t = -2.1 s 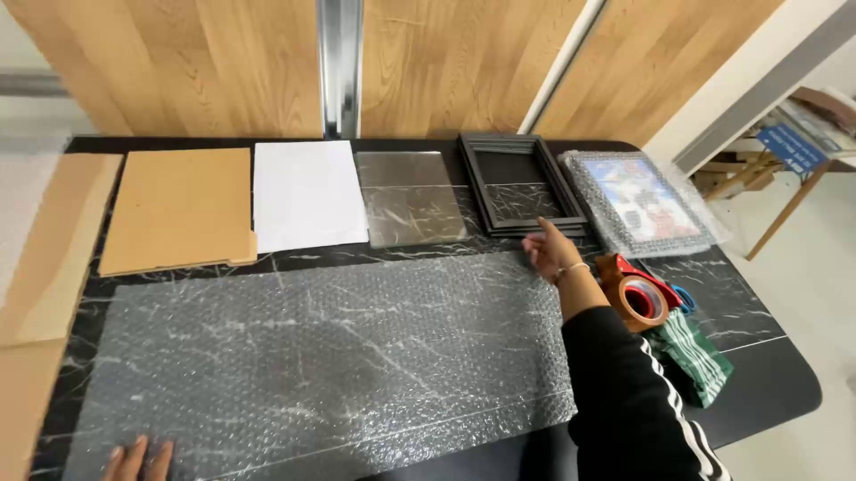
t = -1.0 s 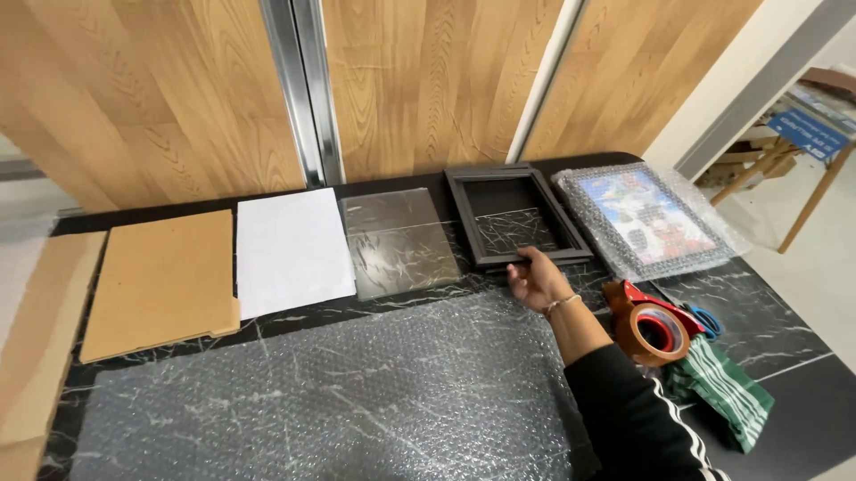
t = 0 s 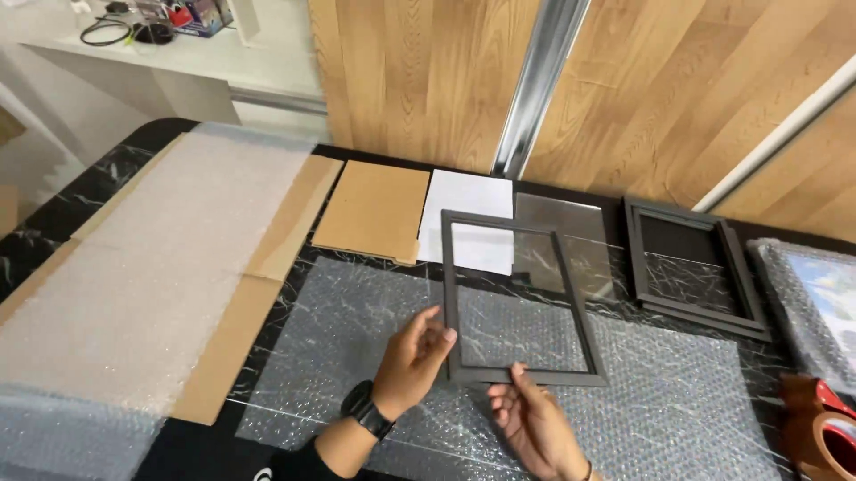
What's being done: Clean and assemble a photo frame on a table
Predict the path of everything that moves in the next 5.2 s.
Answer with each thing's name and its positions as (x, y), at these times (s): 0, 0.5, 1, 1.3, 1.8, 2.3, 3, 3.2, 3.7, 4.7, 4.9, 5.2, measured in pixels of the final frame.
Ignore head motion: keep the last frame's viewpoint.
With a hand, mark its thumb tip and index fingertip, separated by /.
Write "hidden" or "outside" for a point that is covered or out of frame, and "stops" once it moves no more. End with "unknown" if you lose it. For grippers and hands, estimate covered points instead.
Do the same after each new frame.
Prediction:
dark grey photo frame: (516, 297) (506, 302) (493, 289) (492, 288) (492, 285) (517, 355) (524, 377) (521, 381) stops
left hand: (453, 337)/(444, 308) (437, 342)/(440, 331) (426, 335)/(428, 316) (426, 336)/(426, 313) (431, 338)/(436, 333) (405, 324)/(419, 319) (443, 364)/(433, 349) (444, 366)/(430, 363) (445, 366)/(430, 376) (444, 364)/(431, 372) stops
right hand: (517, 371)/(511, 375) (500, 394)/(486, 387) (535, 374)/(518, 368) (533, 373)/(517, 367) (539, 371)/(524, 367) (632, 357)/(598, 359) (605, 360)/(619, 358) (596, 369)/(611, 359) (592, 370)/(612, 357) (590, 383)/(605, 360) stops

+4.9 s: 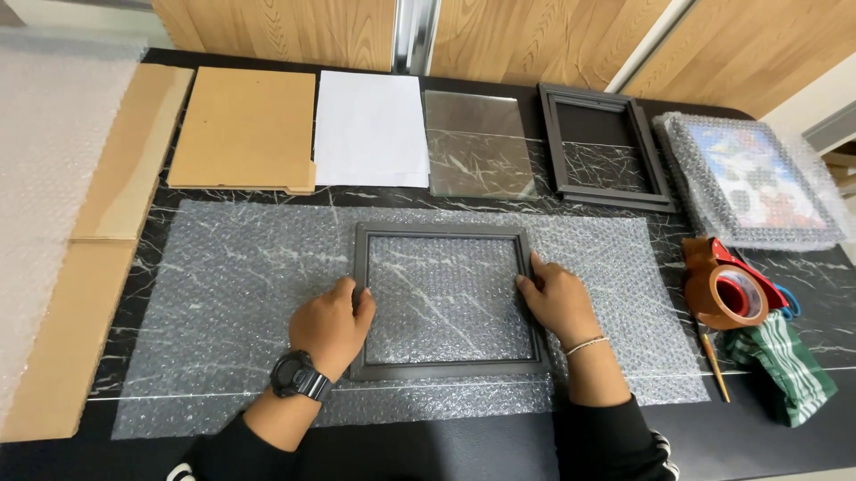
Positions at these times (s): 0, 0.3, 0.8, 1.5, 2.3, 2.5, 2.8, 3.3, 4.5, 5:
dark grey photo frame: (445, 299) (445, 300) (446, 299) (440, 301) (447, 291) (456, 294) (456, 296) (451, 295) (475, 281) (460, 254)
green checked cloth: (781, 363) (781, 363) (781, 363) (793, 333) (796, 323) (515, 260) (346, 243) (515, 224) (403, 387) (443, 366)
left hand: (366, 298)/(351, 307) (365, 294)/(350, 305) (365, 296)/(353, 281) (369, 295)/(351, 284) (370, 276)/(373, 266) (367, 283)/(371, 265) (372, 287)/(368, 266) (372, 291)/(369, 269) (354, 295)/(362, 279) (331, 293)/(342, 275)
right hand: (519, 282)/(532, 260) (519, 283)/(531, 260) (519, 284)/(528, 251) (775, 337)/(793, 319) (771, 351)/(781, 344) (535, 274)/(544, 246) (397, 238)/(366, 212) (573, 240)/(557, 207) (468, 357)/(444, 338) (513, 351)/(494, 345)

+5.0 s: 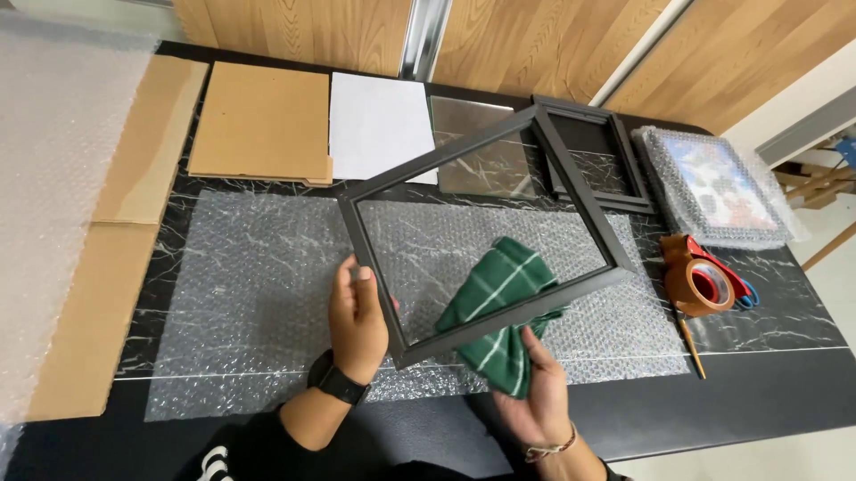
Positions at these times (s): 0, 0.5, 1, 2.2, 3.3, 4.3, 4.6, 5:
dark grey photo frame: (481, 238) (462, 234) (476, 237) (452, 242) (446, 267) (457, 232) (423, 238) (405, 240)
green checked cloth: (502, 313) (444, 343) (517, 304) (555, 306) (518, 271) (536, 224) (512, 252) (491, 271)
left hand: (364, 271)/(369, 258) (364, 279)/(363, 260) (372, 287)/(366, 265) (343, 248)/(348, 234) (353, 253)/(353, 243) (358, 268)/(378, 240) (393, 283)/(373, 252) (344, 254)/(346, 254)
right hand: (524, 330)/(506, 325) (460, 362)/(439, 337) (529, 298)/(505, 284) (607, 278)/(543, 278) (527, 251)/(510, 269) (544, 204)/(531, 213) (524, 238)/(505, 242) (547, 231)/(483, 238)

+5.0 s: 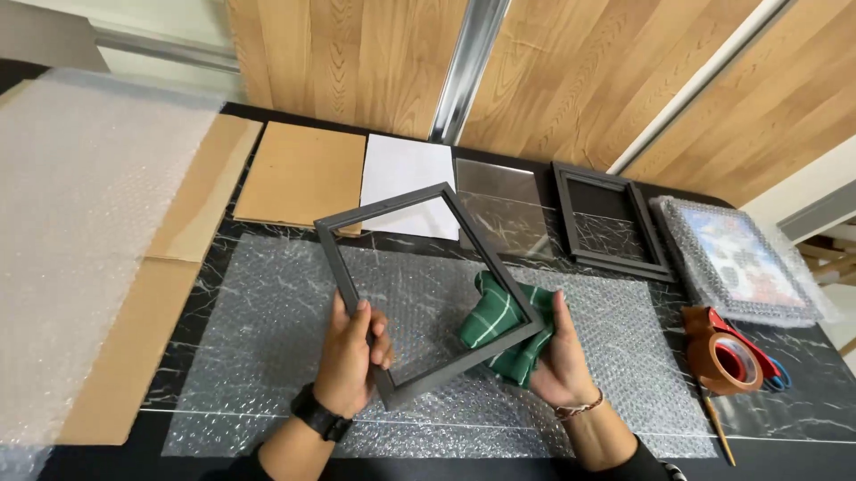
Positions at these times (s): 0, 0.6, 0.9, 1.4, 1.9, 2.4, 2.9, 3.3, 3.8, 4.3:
dark grey photo frame: (425, 291) (454, 347) (451, 350) (481, 273) (478, 307) (461, 314) (466, 329) (478, 326) (473, 341) (488, 349)
green checked cloth: (507, 327) (532, 322) (528, 298) (583, 281) (573, 345) (562, 365) (565, 312) (566, 294) (552, 306) (545, 315)
left hand: (367, 300)/(368, 300) (391, 321)/(396, 277) (390, 315)/(394, 285) (432, 338)/(394, 296) (409, 336)/(376, 291) (371, 324)/(361, 280) (375, 321)/(363, 280) (396, 335)/(380, 292) (391, 351)/(373, 299) (391, 338)/(388, 284)
right hand: (563, 291)/(500, 293) (544, 276)/(528, 312) (541, 262)/(521, 290) (606, 260)/(578, 290) (632, 330)/(557, 311) (571, 324)/(531, 336) (567, 279)/(548, 312) (582, 254)/(543, 287) (574, 268)/(543, 309) (553, 249)/(516, 284)

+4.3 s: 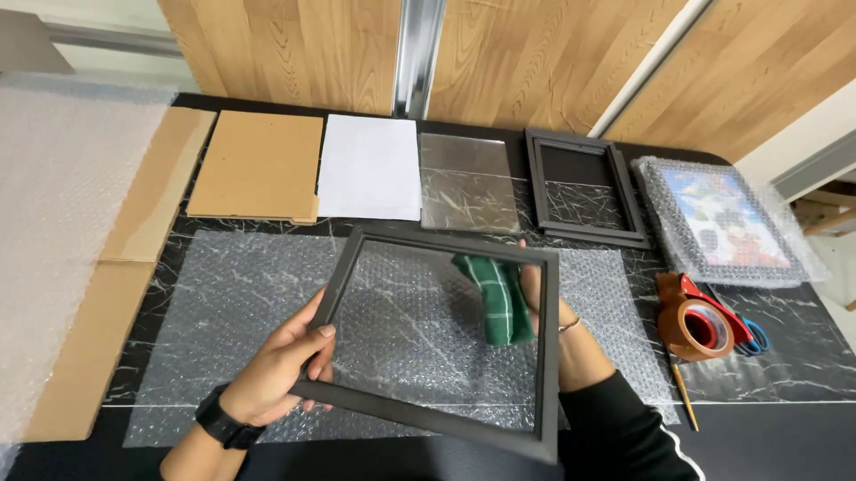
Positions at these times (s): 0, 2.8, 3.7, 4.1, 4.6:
dark grey photo frame: (435, 337) (424, 325) (428, 316) stops
green checked cloth: (496, 298) (732, 404) stops
left hand: (332, 332)/(335, 277) (351, 346)/(343, 301) (354, 337)/(340, 305) (361, 325)/(346, 308) (355, 328)/(343, 304)
right hand: (511, 229)/(478, 265) (751, 412)/(810, 425) (504, 323)/(514, 317) stops

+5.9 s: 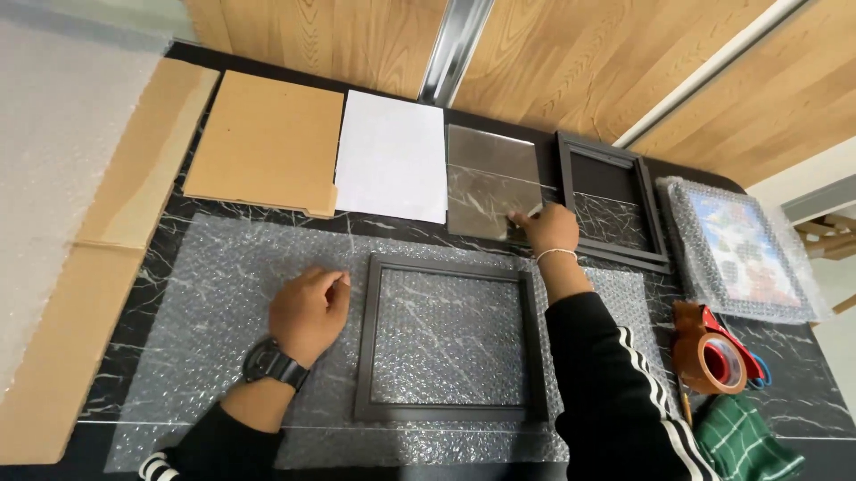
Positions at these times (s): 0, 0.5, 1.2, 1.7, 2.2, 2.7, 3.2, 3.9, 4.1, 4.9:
green checked cloth: (742, 441) (742, 441) (742, 441) (742, 441) (742, 441) (742, 441) (742, 441) (743, 428) (741, 428) (768, 428)
clear glass pane: (495, 183) (494, 182) (500, 184) (503, 185) (542, 183) (451, 314) (470, 376) (441, 356) (455, 348) (462, 345)
left hand: (346, 283)/(347, 281) (345, 283)/(347, 280) (347, 285)/(347, 282) (345, 285)/(349, 283) (352, 300)/(347, 273) (367, 225)/(389, 258) (412, 328)/(438, 338) (355, 367)/(379, 355) (374, 365)/(395, 355) (374, 364)/(397, 356)
right hand: (507, 218)/(535, 224) (503, 212)/(540, 215) (509, 216)/(553, 215) (544, 204)/(537, 207) (594, 220)/(590, 219) (561, 315)/(552, 317) (550, 356)/(542, 357) (715, 419)/(736, 425) (693, 417)/(734, 420) (764, 445)/(770, 455)

